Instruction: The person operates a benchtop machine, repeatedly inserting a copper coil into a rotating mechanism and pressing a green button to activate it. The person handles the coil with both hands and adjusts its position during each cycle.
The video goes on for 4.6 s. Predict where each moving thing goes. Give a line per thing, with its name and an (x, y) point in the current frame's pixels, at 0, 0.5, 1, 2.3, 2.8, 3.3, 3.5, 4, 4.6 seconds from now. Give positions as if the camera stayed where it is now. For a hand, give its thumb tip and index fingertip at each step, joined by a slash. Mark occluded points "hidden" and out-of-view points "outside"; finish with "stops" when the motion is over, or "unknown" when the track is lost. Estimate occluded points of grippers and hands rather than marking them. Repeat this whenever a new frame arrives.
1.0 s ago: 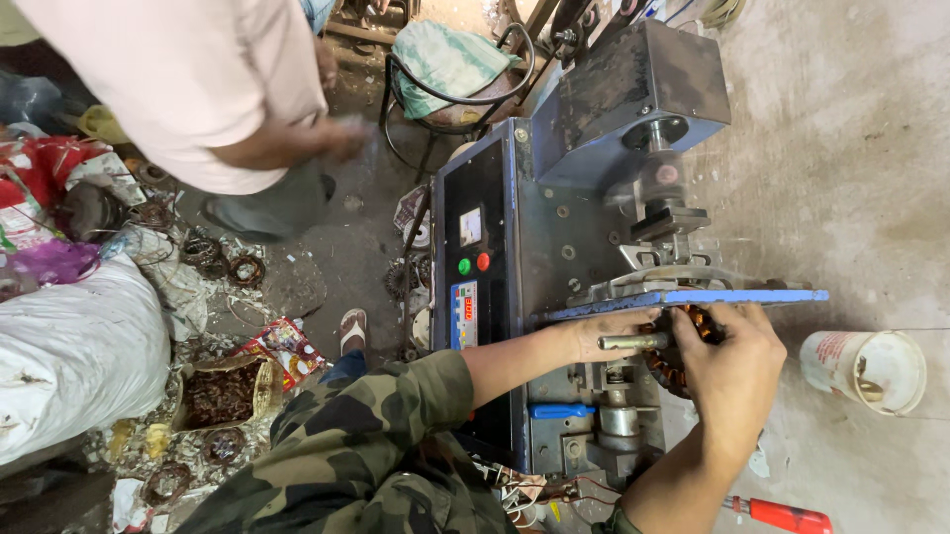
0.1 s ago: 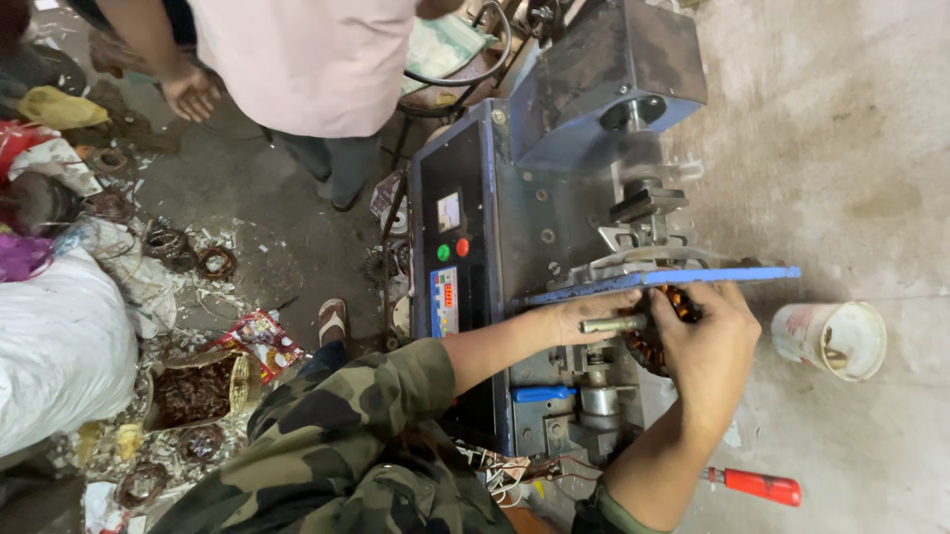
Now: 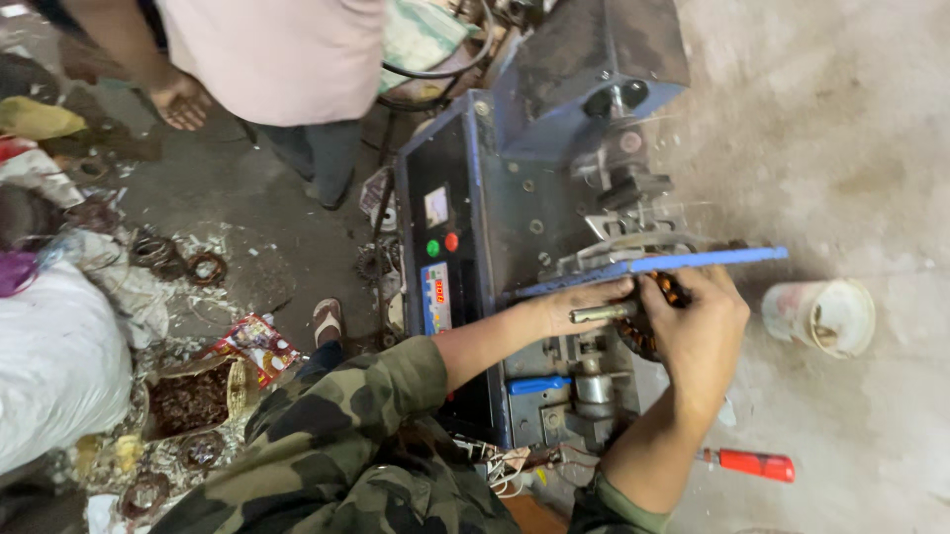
copper-wound stator coil with steel shaft: (650, 313) (648, 316) (653, 313) (657, 313) (654, 314) (652, 320) (654, 318) (633, 317) (622, 310)
metal winding arm with counterweight: (629, 147) (629, 147) (629, 147) (629, 147) (629, 147) (629, 147) (629, 147) (622, 164) (690, 175)
left hand: (626, 288)/(636, 280) (615, 290)/(623, 288) (629, 287)/(645, 280) (631, 286)/(643, 281) (628, 284)/(645, 287) (588, 312)/(615, 309) (702, 136)/(711, 131) (550, 96)/(571, 145) (513, 306)/(517, 319)
right hand: (646, 280)/(665, 259) (648, 283)/(666, 265) (648, 280)/(664, 256) (652, 282)/(669, 256) (648, 281)/(666, 257) (647, 289)/(661, 267) (649, 291)/(663, 267) (628, 294)/(640, 263) (616, 284)/(628, 254)

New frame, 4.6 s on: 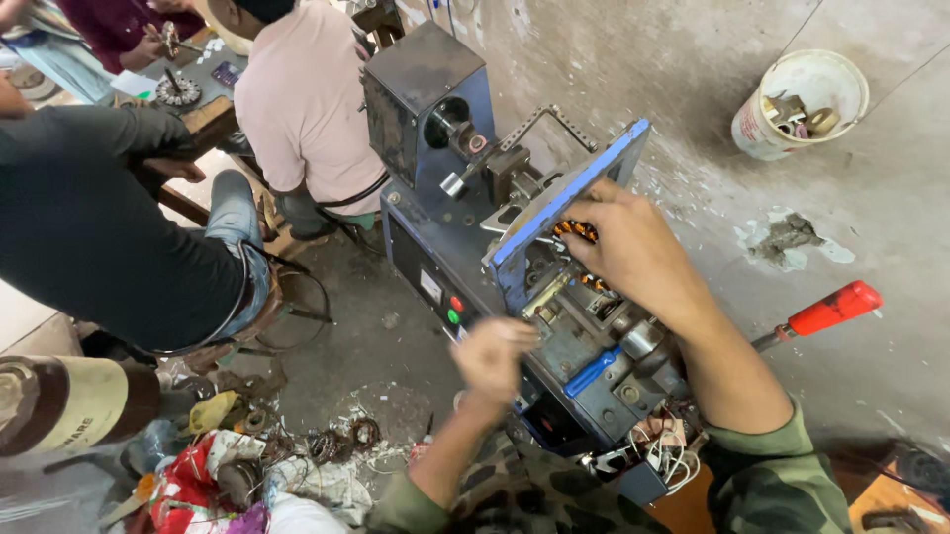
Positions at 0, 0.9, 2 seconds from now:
copper-wound stator coil with steel shaft: (588, 255) (605, 260) (633, 244)
left hand: (509, 317)/(527, 322) (605, 298)/(589, 250) (586, 232)/(611, 215)
right hand: (566, 239)/(551, 209) (610, 262)/(611, 213) (625, 228)/(625, 206)

